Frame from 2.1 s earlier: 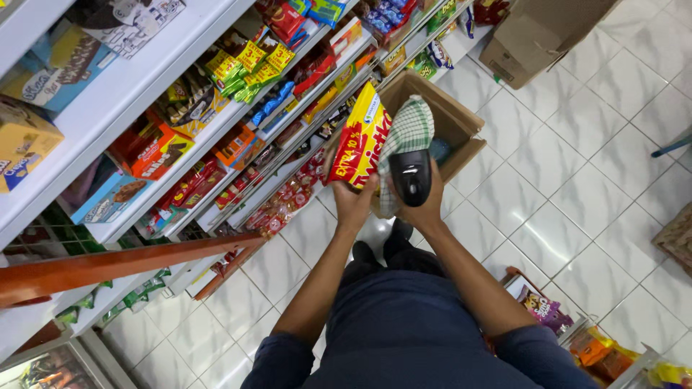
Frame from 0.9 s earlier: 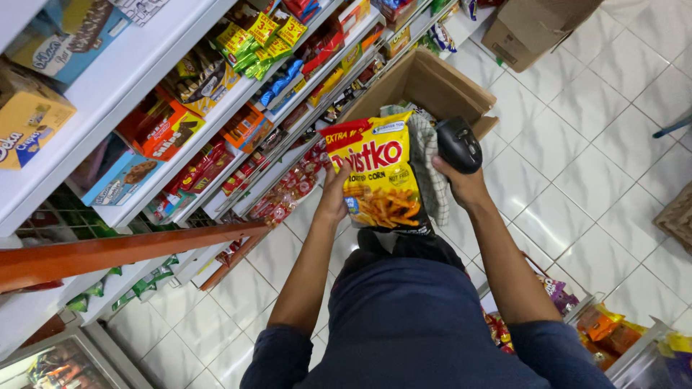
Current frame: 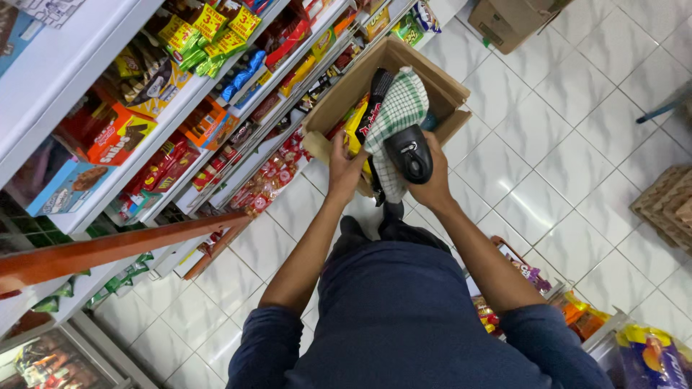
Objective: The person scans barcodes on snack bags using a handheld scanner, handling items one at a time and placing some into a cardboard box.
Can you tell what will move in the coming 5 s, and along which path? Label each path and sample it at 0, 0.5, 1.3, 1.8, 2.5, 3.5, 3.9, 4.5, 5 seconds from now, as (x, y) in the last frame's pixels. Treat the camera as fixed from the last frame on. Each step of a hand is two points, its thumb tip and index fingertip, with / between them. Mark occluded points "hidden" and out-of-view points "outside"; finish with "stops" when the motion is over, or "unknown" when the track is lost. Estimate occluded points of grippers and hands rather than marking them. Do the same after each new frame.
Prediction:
black handheld barcode scanner: (410, 155) (403, 159) (447, 145) (453, 133) (446, 111) (414, 99) (407, 39) outside hidden
green and white checked cloth: (397, 112) (403, 109) (447, 117) (425, 138) (429, 142) stops
yellow Twistko snack bag: (365, 128) (369, 134) (357, 142) (367, 137) (367, 113) (337, 64) (310, 23) hidden hidden
left hand: (370, 147)/(357, 128) (376, 152)/(372, 141) (328, 145)/(340, 140) (332, 137)/(351, 134) (365, 131)/(359, 116) (376, 113)/(345, 88) (341, 122)/(294, 79) outside unknown
right hand: (398, 166)/(407, 140) (399, 171)/(408, 140) (442, 154)/(454, 140) (435, 142)/(434, 137) (425, 126)/(435, 110) (388, 122)/(400, 107) (363, 78)/(375, 24) outside unknown

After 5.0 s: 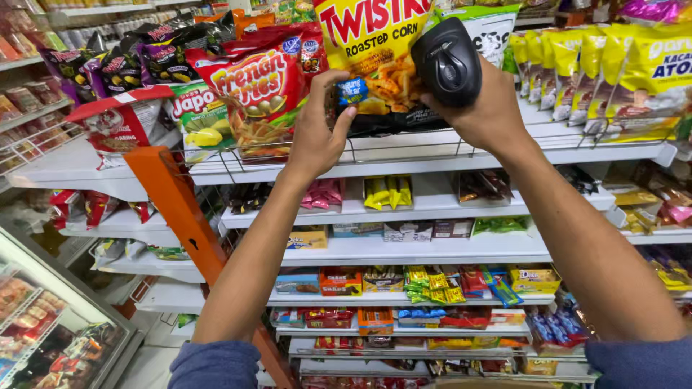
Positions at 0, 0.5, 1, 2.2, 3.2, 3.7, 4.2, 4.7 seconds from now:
black handheld barcode scanner: (447, 63) (435, 19) (378, 89) (443, 154) outside outside outside outside
yellow Twistko snack bag: (381, 54) (373, 34) (373, 56) (367, 80) hidden hidden hidden hidden
left hand: (353, 107)/(344, 73) (363, 124)/(354, 105) (374, 140)/(357, 130) (414, 181)/(415, 160) outside outside outside outside
right hand: (424, 98)/(440, 65) (432, 45)/(439, 21) (388, 111)/(394, 98) (448, 170)/(447, 135) outside outside outside outside

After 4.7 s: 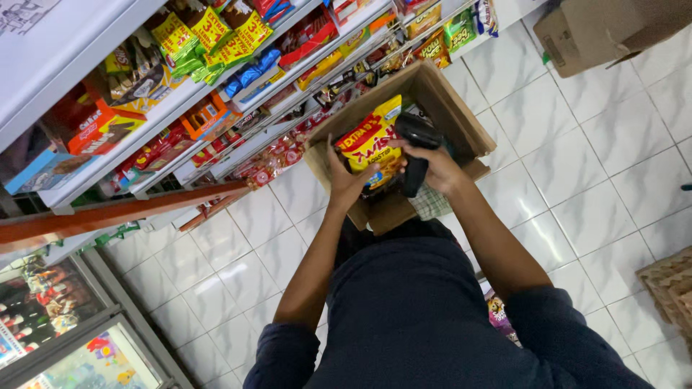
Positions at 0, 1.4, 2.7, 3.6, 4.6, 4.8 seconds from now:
black handheld barcode scanner: (417, 134) (455, 134) (457, 167) (435, 167) (423, 151) (424, 167)
green and white checked cloth: (430, 201) (430, 201) (424, 195) (421, 128) (409, 124) (417, 130)
yellow Twistko snack bag: (373, 146) (389, 158) (392, 140) (391, 124) (386, 132) (381, 131)
left hand: (376, 165)/(338, 138) (367, 150)/(373, 147) (397, 183)/(376, 147) (410, 199)/(384, 154) (389, 205)/(369, 145) (367, 191)/(358, 135)
right hand: (407, 150)/(398, 137) (424, 155)/(437, 137) (433, 183)/(450, 166) (414, 178)/(431, 156) (400, 161)/(420, 144) (417, 177)/(426, 156)

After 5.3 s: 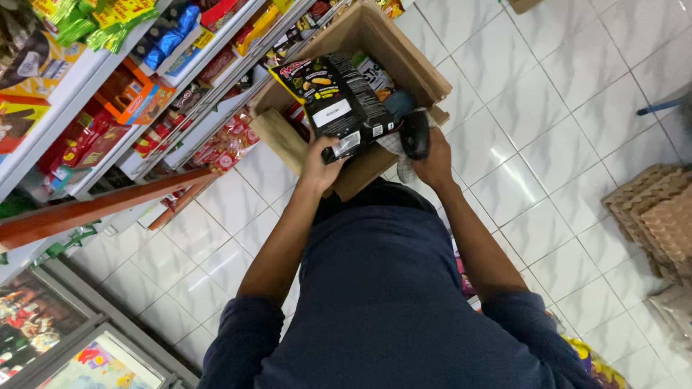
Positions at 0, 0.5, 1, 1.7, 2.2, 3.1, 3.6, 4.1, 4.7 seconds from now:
black handheld barcode scanner: (415, 135) (408, 136) (406, 140) (419, 93) (331, 127) (153, 184) (59, 117) hidden hidden
green and white checked cloth: (398, 151) (392, 113) (393, 153) (386, 163) stops
yellow Twistko snack bag: (335, 103) (346, 87) (310, 109) (288, 87) (172, 115) (7, 148) outside hidden hidden
left hand: (333, 143)/(325, 117) (364, 141)/(332, 102) (322, 148)/(318, 126) (312, 139)/(295, 98) (241, 170)/(206, 119) (154, 205)/(52, 146) outside unknown
right hand: (410, 150)/(418, 135) (400, 151)/(408, 137) (406, 159)/(412, 140) (377, 117)/(395, 97) (299, 153)/(313, 139) (127, 214)/(148, 189) (32, 170)/(18, 81) unknown

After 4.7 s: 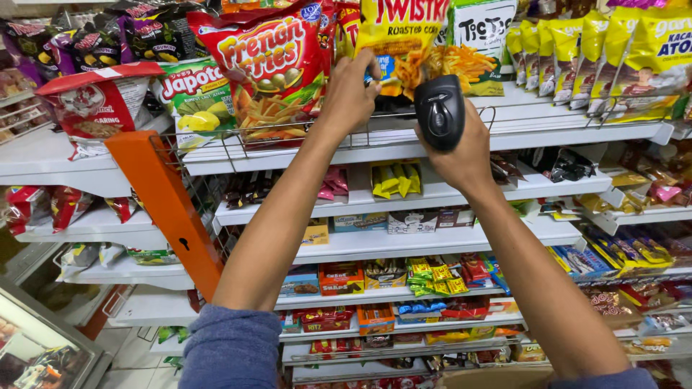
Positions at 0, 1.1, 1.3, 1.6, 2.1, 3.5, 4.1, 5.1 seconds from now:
black handheld barcode scanner: (440, 111) (448, 125) (470, 138) (525, 251) outside outside outside outside
yellow Twistko snack bag: (398, 41) (397, 66) (391, 93) hidden hidden hidden hidden hidden
left hand: (379, 85)/(371, 71) (419, 127)/(416, 110) (435, 144)/(436, 122) (486, 252)/(489, 247) outside outside outside outside
right hand: (416, 128)/(435, 103) (423, 142)/(439, 120) (441, 156)/(452, 146) (493, 256)/(499, 232) outside outside outside outside

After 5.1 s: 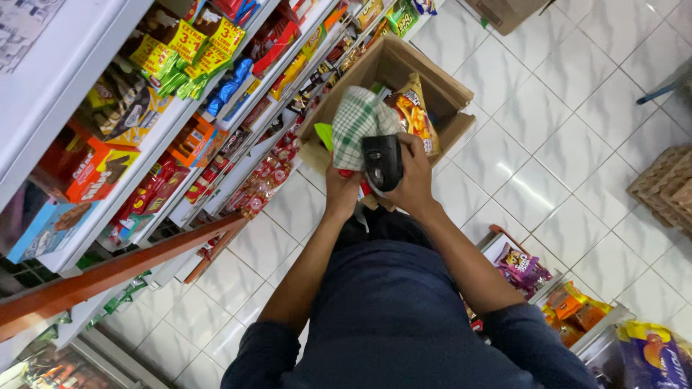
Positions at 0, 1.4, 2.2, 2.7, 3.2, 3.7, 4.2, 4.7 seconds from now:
black handheld barcode scanner: (382, 162) (390, 145) (353, 187) (376, 175) (402, 181) (423, 172) (385, 151) (345, 189)
green and white checked cloth: (357, 122) (376, 122) (326, 136) (350, 140) (406, 165) (400, 185) (389, 221) (389, 221)
red and tan TicTac snack bag: (348, 168) (332, 153) (314, 166) (335, 180) (344, 174) (352, 194) (343, 196) (314, 159)
left hand: (367, 164)/(361, 147) (332, 209)/(331, 180) (322, 179)/(309, 159) (341, 185)/(325, 156) (342, 189)/(324, 162) (345, 208)/(333, 177) (330, 174)/(329, 157) (291, 151)/(294, 151)
right hand: (374, 170)/(395, 139) (351, 162)/(364, 135) (332, 206)/(352, 172) (368, 188)/(386, 157) (400, 193)/(414, 168) (396, 182)/(406, 168) (355, 173)/(366, 156) (343, 216)/(341, 191)

